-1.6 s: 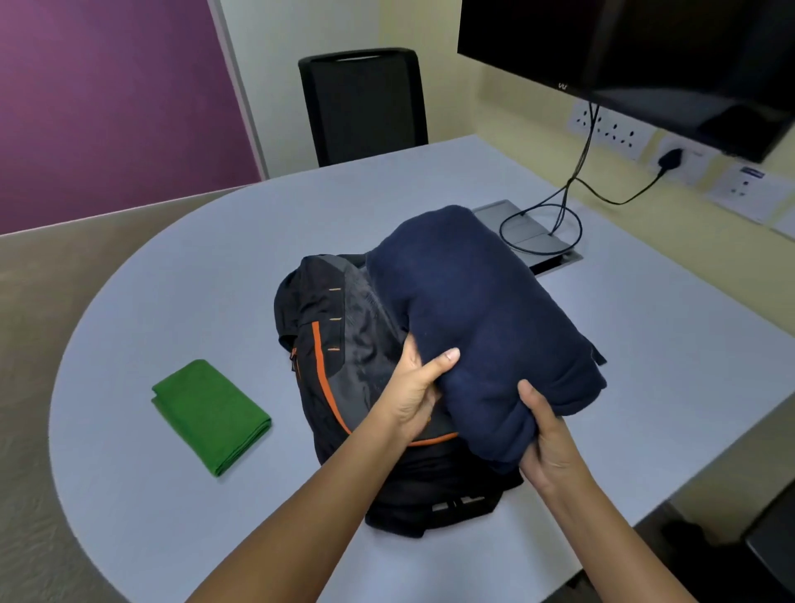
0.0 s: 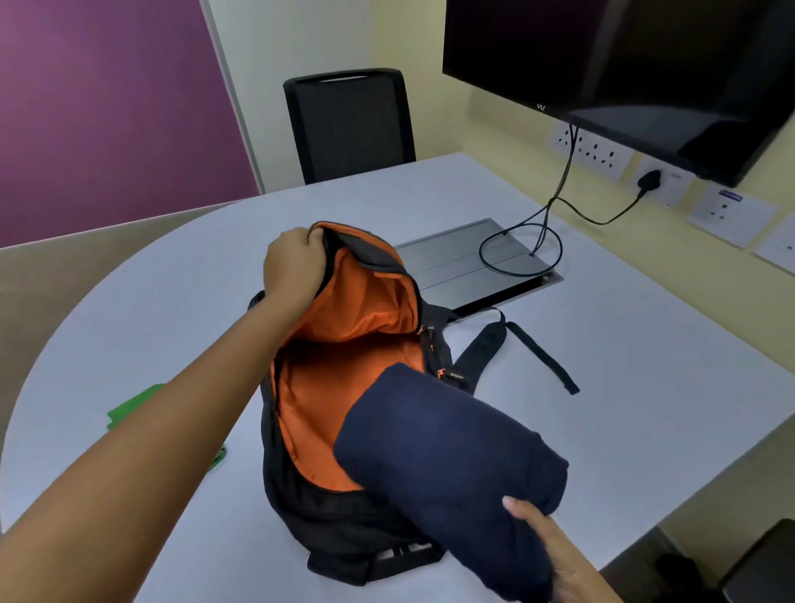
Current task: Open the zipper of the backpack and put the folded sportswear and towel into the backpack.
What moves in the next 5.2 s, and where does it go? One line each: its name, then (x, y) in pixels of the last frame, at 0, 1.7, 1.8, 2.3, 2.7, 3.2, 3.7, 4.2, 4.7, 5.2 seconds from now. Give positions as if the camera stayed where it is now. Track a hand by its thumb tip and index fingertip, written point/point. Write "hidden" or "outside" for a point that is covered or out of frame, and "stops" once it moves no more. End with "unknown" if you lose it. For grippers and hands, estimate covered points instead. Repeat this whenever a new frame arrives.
folded navy sportswear: (453, 466) hidden (445, 359) (463, 354) stops
folded green towel: (139, 408) (139, 408) (139, 408) (139, 408) (160, 436) (179, 424) (257, 359) (472, 369) (451, 421) (320, 400)
black and grey backpack with orange trim: (354, 404) (324, 340) (332, 352) (301, 358) (301, 358) (301, 358) (301, 358) (355, 375) (343, 384) (346, 359)
left hand: (311, 226)/(314, 255) (307, 302)/(310, 310) (323, 314)/(323, 320) (282, 421)/(274, 403) (158, 456)/(106, 477) (186, 416)/(183, 421) (284, 368)/(291, 346) (378, 426)/(392, 398) (334, 278)/(326, 284) (330, 266)/(324, 276)

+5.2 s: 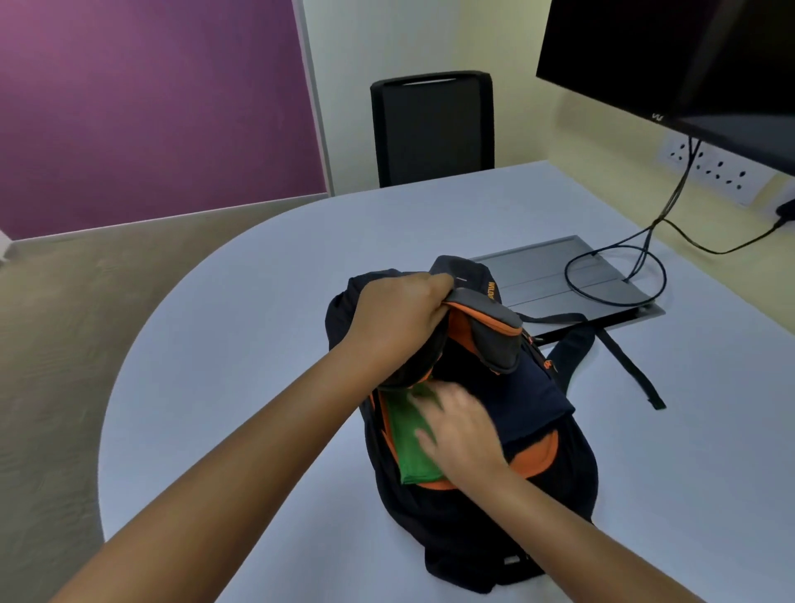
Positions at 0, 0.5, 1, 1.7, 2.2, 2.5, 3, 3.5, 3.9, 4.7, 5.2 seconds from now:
black and grey backpack with orange trim: (472, 410) (468, 400) (464, 390) (461, 397) (463, 395) (466, 393) (483, 391) (490, 390) (492, 397) (496, 402) (487, 407)

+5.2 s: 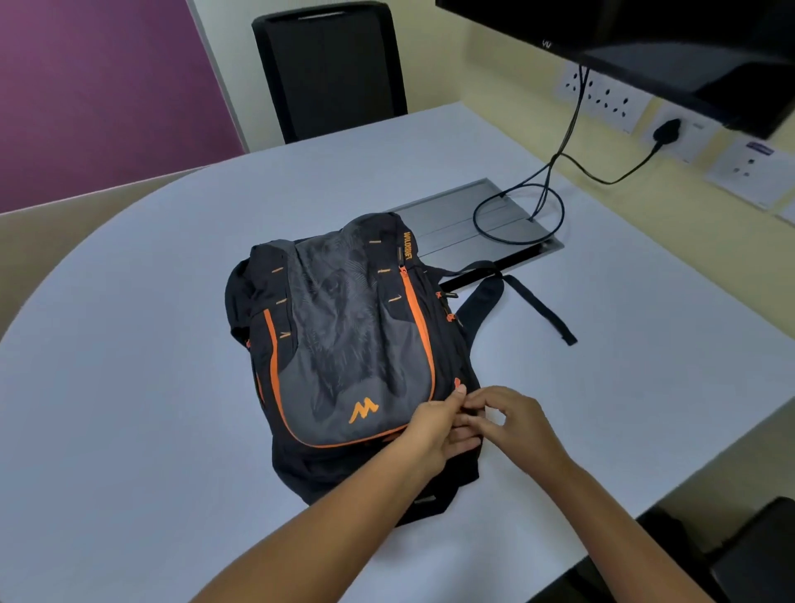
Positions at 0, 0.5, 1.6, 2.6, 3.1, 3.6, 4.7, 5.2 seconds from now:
black and grey backpack with orange trim: (358, 361) (355, 363) (365, 371) (341, 374) (349, 378) (348, 374) (366, 380) (582, 313)
left hand: (467, 390)/(481, 409) (461, 392)/(462, 410) (291, 469)/(301, 460) (255, 415)/(260, 417) (230, 348)/(234, 352) (264, 368)/(256, 392) (304, 298)/(306, 290) (507, 238)/(504, 231)
right hand: (465, 420)/(460, 412) (439, 362)/(450, 375) (463, 349)/(470, 355) (337, 440)/(319, 422) (345, 464)/(325, 443) (405, 316)/(436, 290) (485, 317)/(480, 332) (715, 313)/(708, 335)

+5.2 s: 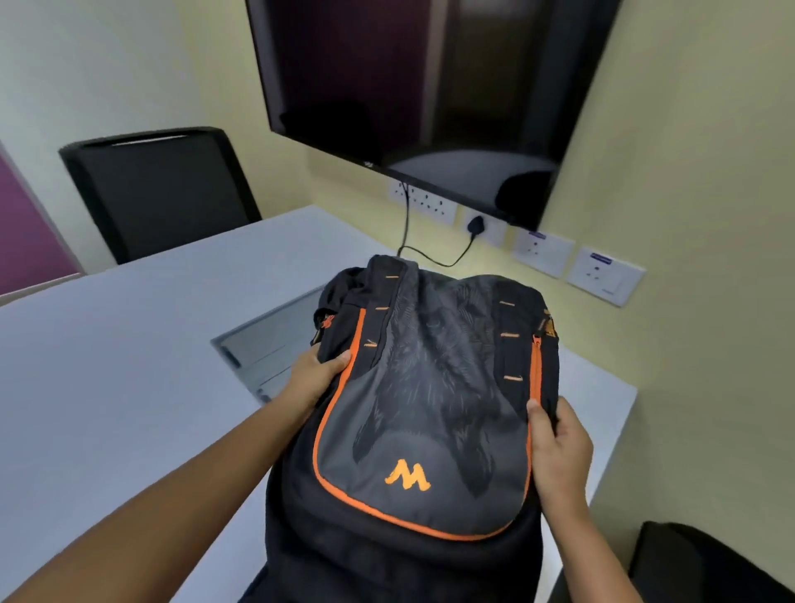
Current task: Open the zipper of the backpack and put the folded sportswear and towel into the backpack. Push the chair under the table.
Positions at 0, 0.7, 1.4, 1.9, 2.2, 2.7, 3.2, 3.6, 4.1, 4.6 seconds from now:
black and grey backpack with orange trim: (422, 429) (497, 391) (500, 418) stops
left hand: (350, 352)/(348, 343) (487, 343)/(478, 339) (416, 453)/(388, 413) (139, 408)/(50, 312) unknown
right hand: (530, 398)/(530, 422) (544, 387)/(548, 399) (489, 404)/(506, 370) (248, 399)/(297, 294) outside unknown

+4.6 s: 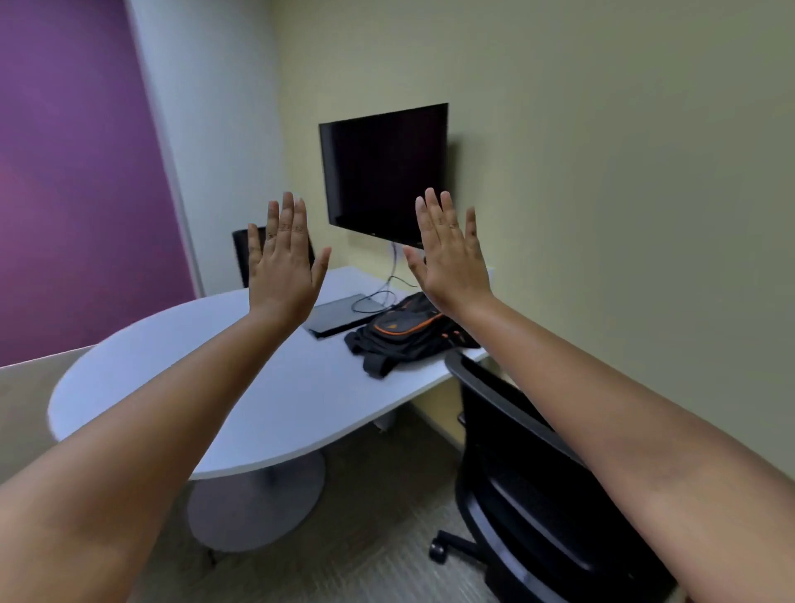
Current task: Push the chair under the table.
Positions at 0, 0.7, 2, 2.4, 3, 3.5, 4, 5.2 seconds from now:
black wheeled office chair: (547, 497) (547, 497) (576, 531) (596, 555) (656, 582) (694, 596) (651, 592) (684, 570)
left hand: (323, 246)/(292, 201) (566, 405)/(564, 372) (567, 435)/(525, 441) (572, 440)/(543, 460) (618, 470)/(591, 499) (677, 518)/(680, 552) (711, 543)/(701, 567) (666, 474)/(676, 533)
right hand: (409, 247)/(426, 204) (574, 424)/(597, 407) (647, 508)/(635, 468) (681, 481)/(662, 488) (708, 510)/(693, 515) outside/(748, 530) (764, 515)/(671, 498) (764, 459)/(672, 455)

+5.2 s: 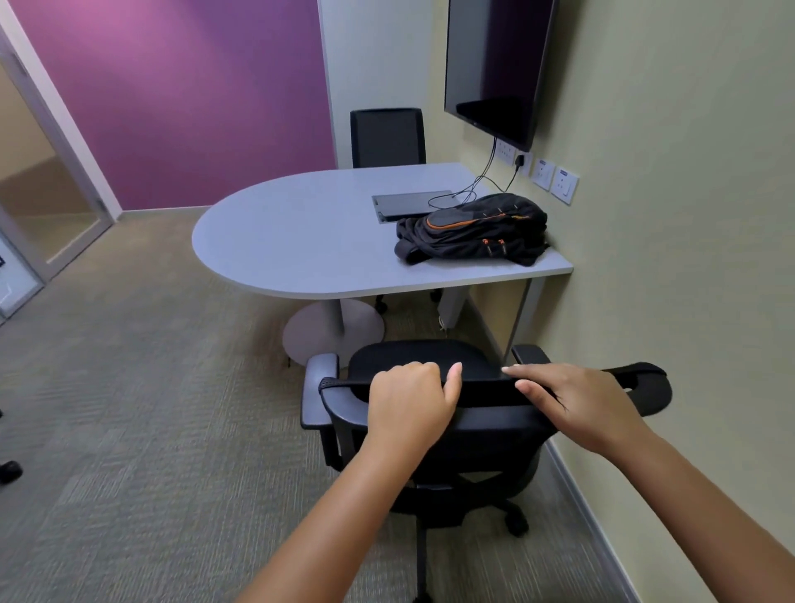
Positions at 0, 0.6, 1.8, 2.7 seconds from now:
black wheeled office chair: (453, 454) (437, 393) (391, 289) (401, 257)
left hand: (453, 364)/(425, 407) (419, 301)/(396, 332) (375, 228)/(361, 247) (402, 207)/(387, 226)
right hand: (530, 376)/(496, 362) (457, 318)/(451, 316) (399, 233)/(400, 235) (426, 196)/(423, 214)

